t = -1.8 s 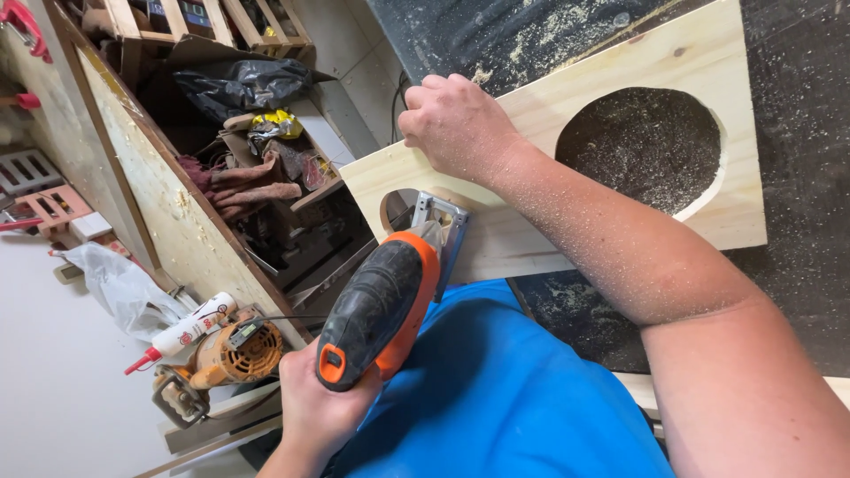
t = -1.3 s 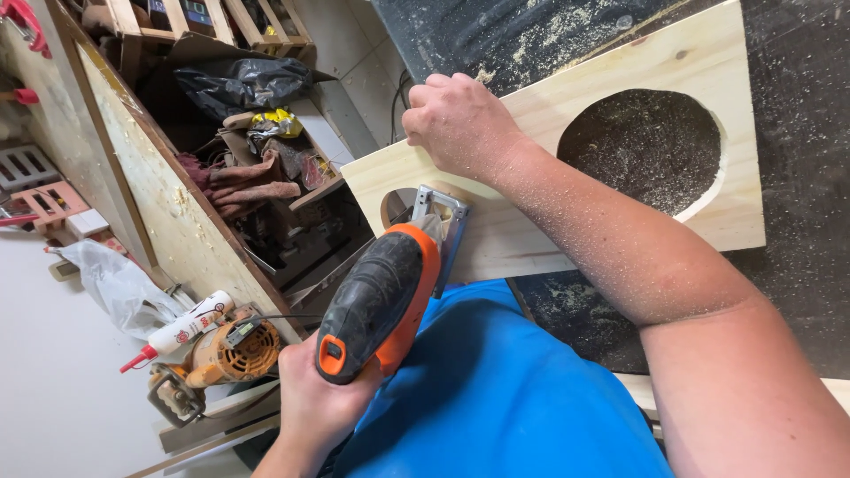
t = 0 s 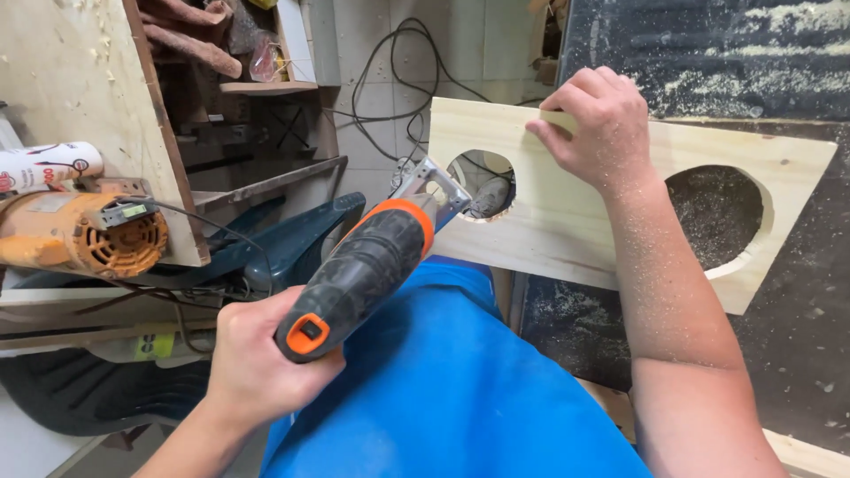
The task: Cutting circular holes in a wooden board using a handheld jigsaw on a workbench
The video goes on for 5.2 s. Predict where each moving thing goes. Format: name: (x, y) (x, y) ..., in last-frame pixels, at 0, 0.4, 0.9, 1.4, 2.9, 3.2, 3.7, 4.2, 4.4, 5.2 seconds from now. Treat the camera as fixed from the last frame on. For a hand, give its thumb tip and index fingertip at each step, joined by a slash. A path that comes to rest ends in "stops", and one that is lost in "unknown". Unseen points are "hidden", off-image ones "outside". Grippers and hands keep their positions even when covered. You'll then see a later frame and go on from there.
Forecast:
orange and black jigsaw: (372, 263) (358, 278) (376, 214) (441, 176) (435, 177) (437, 191) (428, 203) (427, 218) (425, 222) (429, 246)
wooden board with two round holes: (604, 202) (619, 204) (620, 208) (605, 206) stops
left hand: (329, 350)/(327, 339) (292, 367)/(305, 338) (284, 244)/(299, 242) (372, 177)/(374, 168) (357, 153)/(365, 174) (357, 170)/(367, 190) (348, 197)/(359, 205) (347, 216)/(359, 225) (346, 223)/(359, 229) (363, 256)/(370, 258)
right hand: (526, 120)/(555, 116) (520, 160)/(557, 131) (614, 230)/(696, 199) (615, 217)/(701, 202) (605, 208)/(687, 208) (605, 211)/(689, 210) unknown

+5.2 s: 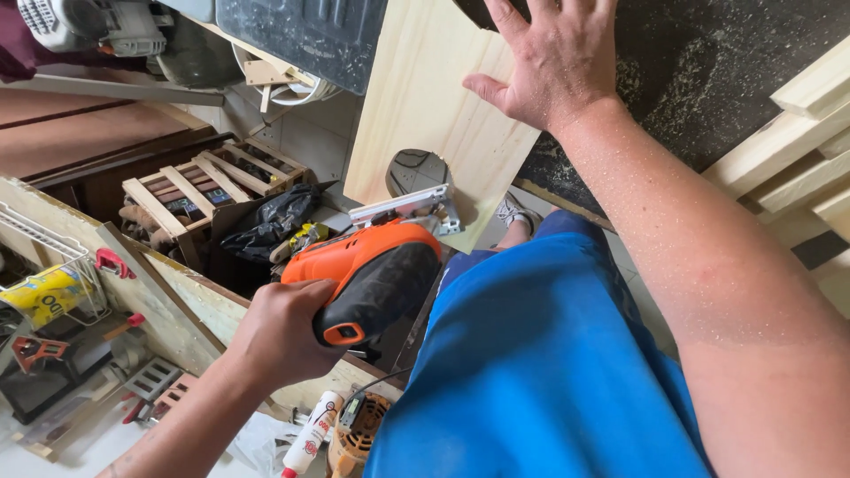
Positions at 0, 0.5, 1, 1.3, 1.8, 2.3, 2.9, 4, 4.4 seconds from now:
orange and black jigsaw: (375, 268) (316, 319) (328, 381) (336, 387) (348, 392) (357, 400) (365, 386) (329, 264) (336, 262)
wooden board with two round holes: (475, 58) (475, 58) (475, 58) (463, 74) (414, 109) (406, 169) (481, 59) (478, 65) (489, 66)
left hand: (337, 322)/(336, 320) (298, 395)/(288, 399) (344, 433)/(335, 445) (357, 429)/(352, 441) (371, 433)/(368, 435) (381, 442)/(378, 438) (386, 448)/(377, 435) (316, 333)/(317, 318) (326, 331)/(318, 320)
right hand: (466, 73)/outside (454, 76)/outside (470, 107)/(489, 23) (468, 247)/(433, 192) (408, 246)/(384, 249) (268, 204)/(275, 196) (352, 131)/(333, 113) (393, 43)/outside (398, 43)/outside

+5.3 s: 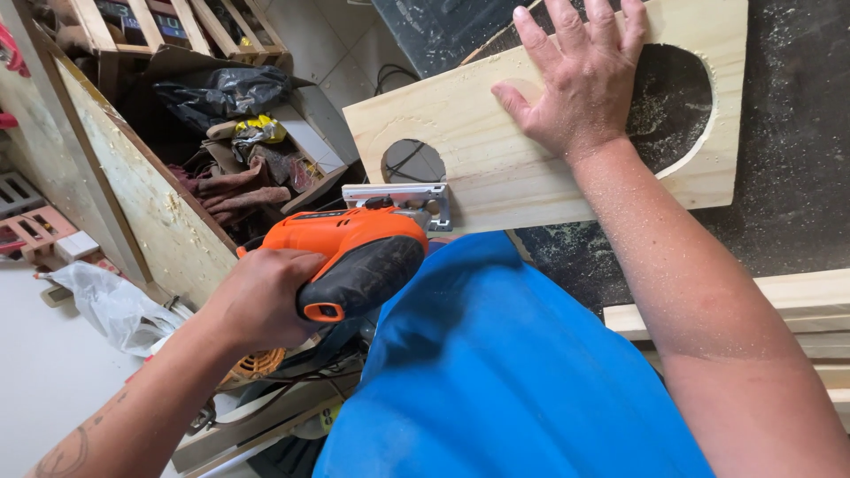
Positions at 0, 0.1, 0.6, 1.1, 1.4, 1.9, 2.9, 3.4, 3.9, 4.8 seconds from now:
orange and black jigsaw: (353, 252) (356, 254) (365, 253) (373, 253) (377, 253) (384, 252) (324, 274) (285, 315) (290, 320) (368, 250)
wooden board with two round holes: (545, 135) (545, 135) (545, 135) (545, 135) (545, 135) (545, 135) (545, 135) (528, 138) (526, 137) (533, 142)
left hand: (311, 307)/(305, 300) (312, 306)/(306, 300) (324, 303)/(316, 303) (335, 304)/(327, 307) (343, 305)/(331, 312) (350, 308)/(331, 315) (295, 347)/(286, 350) (270, 383)/(258, 389) (279, 386)/(275, 373) (340, 309)/(325, 312)
right hand: (493, 87)/(518, 16) (493, 86)/(517, 15) (494, 86)/(518, 15) (494, 89)/(518, 16) (493, 88)/(517, 15) (492, 87)/(516, 15) (489, 87)/(512, 20) (485, 97)/(513, 22) (499, 127)/(530, 40) (486, 118)/(518, 38)

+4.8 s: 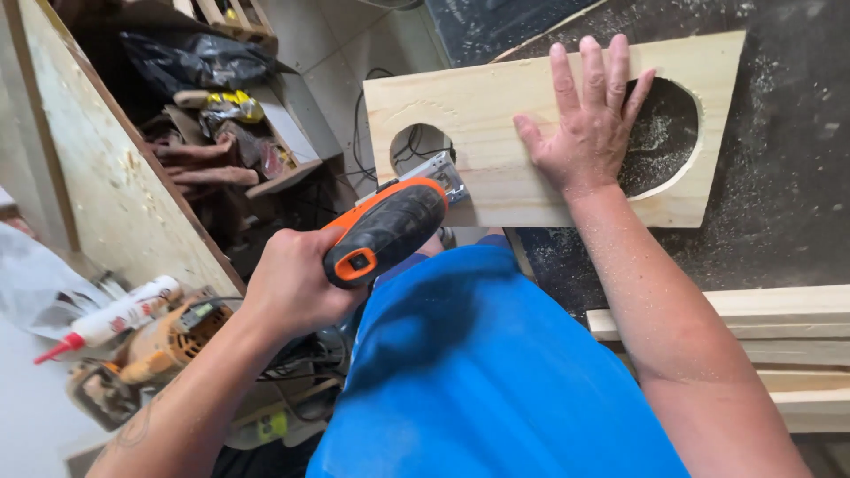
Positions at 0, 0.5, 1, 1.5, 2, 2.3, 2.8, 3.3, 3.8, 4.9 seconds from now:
orange and black jigsaw: (390, 220) (409, 225) (418, 227) (424, 221) (417, 230) (423, 222) (423, 217) (423, 220) (420, 230) (424, 211)
left hand: (354, 277)/(338, 278) (369, 292)/(365, 286) (383, 294)/(379, 290) (399, 283)/(380, 285) (390, 293)/(377, 293) (418, 276)/(383, 285) (399, 287)/(382, 288) (397, 289)/(383, 289) (399, 294)/(388, 293) (406, 274)/(392, 277)

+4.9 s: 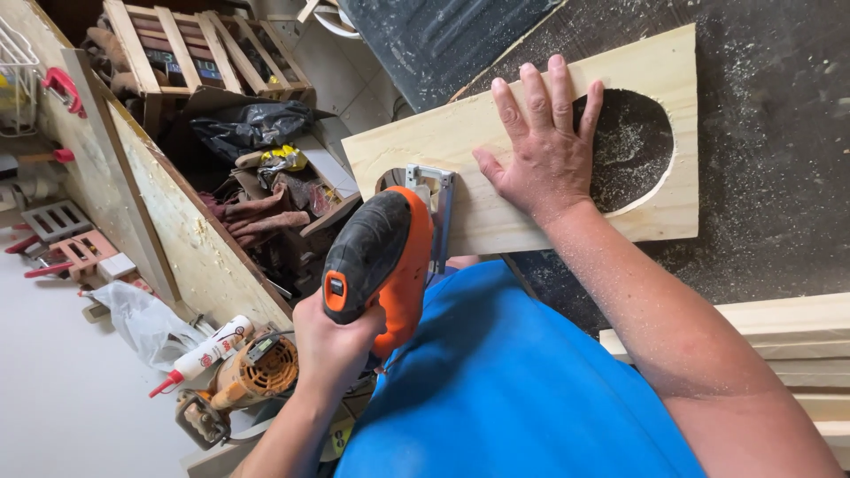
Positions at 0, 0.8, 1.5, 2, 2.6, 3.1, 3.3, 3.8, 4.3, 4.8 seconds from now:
orange and black jigsaw: (385, 256) (380, 249) (377, 251) (360, 275) (303, 306) (284, 301) (302, 277) (342, 243) (357, 231) (362, 234)
left hand: (372, 317)/(358, 322) (373, 308)/(369, 314) (365, 306)/(344, 317) (343, 332)/(328, 343) (283, 373)/(281, 362) (274, 356)/(258, 357) (283, 332)/(272, 327) (309, 291)/(294, 288) (326, 281)/(305, 283) (318, 288)/(304, 285)
right hand: (477, 151)/(498, 81) (475, 150)/(497, 79) (475, 150)/(496, 81) (473, 151)/(494, 78) (442, 193)/(475, 110) (457, 143)/(458, 94) (459, 132)/(468, 69) (450, 138)/(465, 70) stops

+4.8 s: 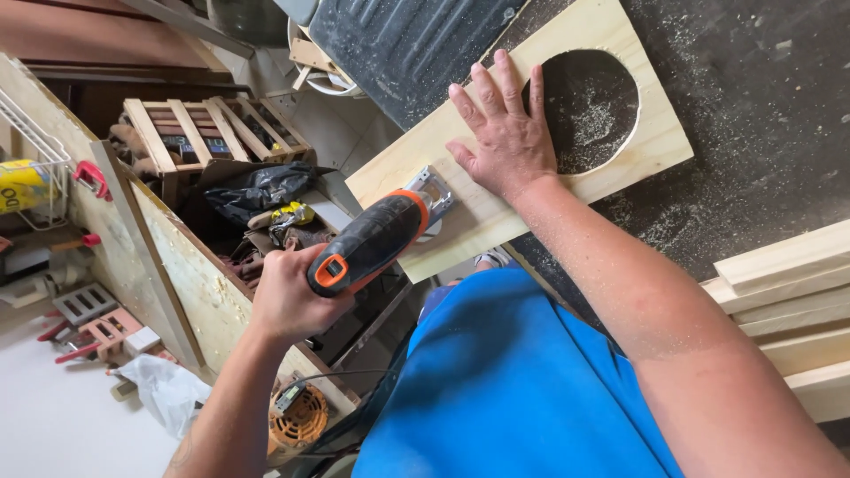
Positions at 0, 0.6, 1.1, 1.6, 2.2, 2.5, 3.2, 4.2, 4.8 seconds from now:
orange and black jigsaw: (379, 235) (378, 234) (379, 234) (374, 233) (376, 238) (374, 236) (297, 328) (275, 377) (279, 380)
wooden board with two round holes: (513, 159) (513, 159) (513, 159) (513, 159) (513, 159) (513, 159) (513, 159) (505, 152) (488, 148)
left hand: (344, 292)/(330, 290) (346, 290)/(338, 288) (345, 291)/(335, 290) (345, 288)/(332, 290) (345, 289)/(328, 294) (349, 285)/(334, 290) (285, 394)/(259, 409) (280, 419)/(273, 426) (273, 427)/(268, 413)
right hand: (447, 145)/(450, 85) (446, 146)/(450, 85) (446, 145)/(449, 86) (445, 146)/(448, 85) (446, 146)/(447, 87) (446, 146)/(446, 86) (453, 143)/(450, 94) (458, 209)/(454, 192) (425, 226)/(470, 149)

